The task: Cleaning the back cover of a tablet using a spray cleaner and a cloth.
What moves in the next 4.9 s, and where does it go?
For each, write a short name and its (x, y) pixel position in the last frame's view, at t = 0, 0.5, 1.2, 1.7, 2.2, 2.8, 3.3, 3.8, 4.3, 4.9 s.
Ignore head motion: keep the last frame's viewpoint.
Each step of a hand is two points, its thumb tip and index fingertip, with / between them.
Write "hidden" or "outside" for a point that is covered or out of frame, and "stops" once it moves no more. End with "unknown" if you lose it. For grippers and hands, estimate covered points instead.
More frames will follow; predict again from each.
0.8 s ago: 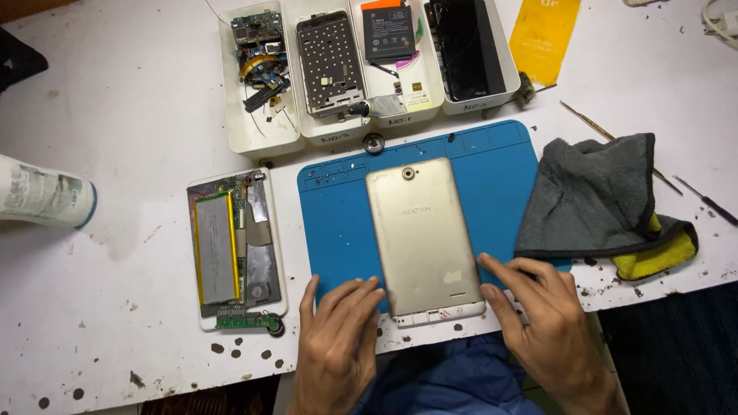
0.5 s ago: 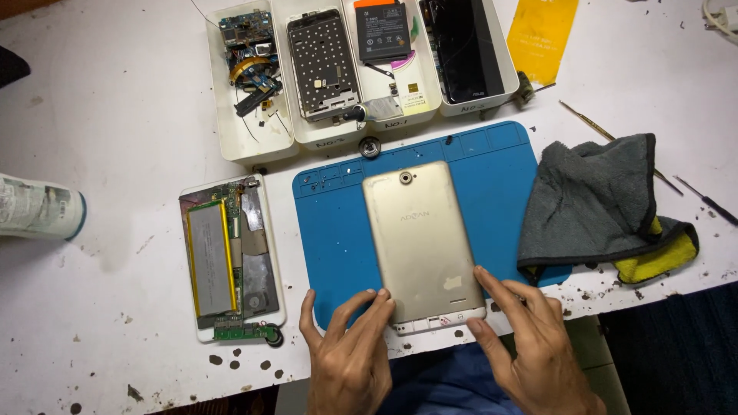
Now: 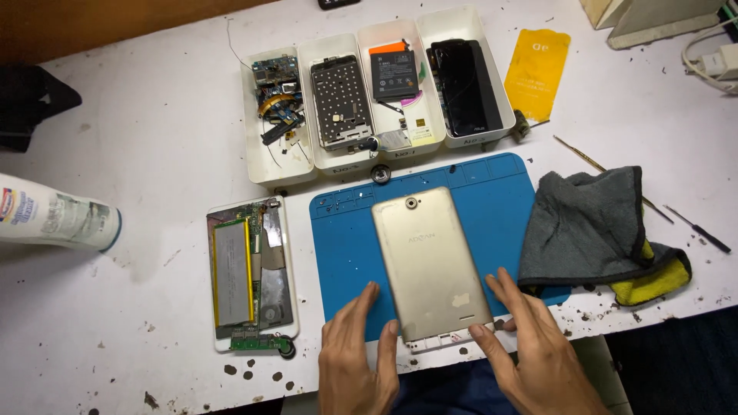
gold tablet back cover: (430, 267) (424, 260) (415, 239) (417, 287) (421, 271) stops
left hand: (392, 322)/(371, 284) (402, 315)/(372, 266) (389, 299)/(372, 260) (422, 318)/(441, 293) (403, 290)/(386, 250) (392, 286)/(380, 252) (386, 288)/(378, 261) (350, 304)/(343, 281) (354, 307)/(350, 284) (356, 311)/(348, 285)
right hand: (472, 328)/(497, 263) (480, 321)/(520, 244) (474, 292)/(495, 227) (458, 339)/(460, 309) (468, 299)/(473, 278) (463, 291)/(467, 277) (476, 306)/(475, 274) (675, 206)/(681, 180) (666, 210)/(655, 194) (646, 195)/(643, 180)

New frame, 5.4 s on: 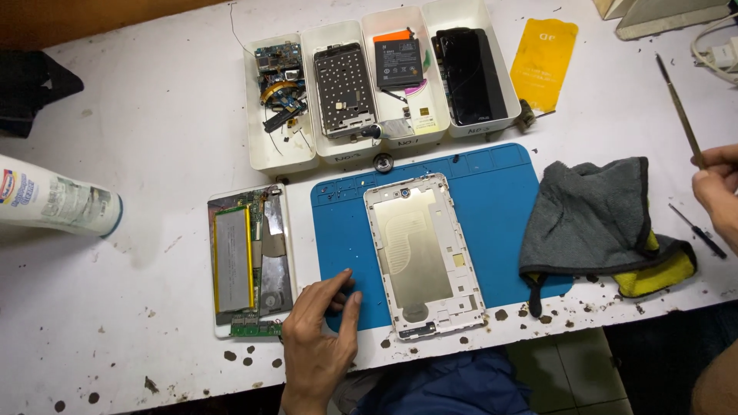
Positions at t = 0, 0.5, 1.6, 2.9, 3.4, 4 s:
thin metal pry tool: (680, 113) (375, 258) (346, 255) (343, 262) stops
small black screwdriver: (700, 233) (700, 233) hidden (500, 246) stops
gray and yellow cloth: (600, 226) (600, 226) (600, 226) (613, 201) (606, 204) (606, 204)
left hand: (357, 297)/(349, 269) (388, 297)/(383, 270) (363, 285)/(346, 260) (418, 345)/(411, 335) (405, 348)/(395, 327) (400, 341)/(390, 327)
right hand: (703, 172)/(699, 157) (404, 318)/(390, 301) unknown

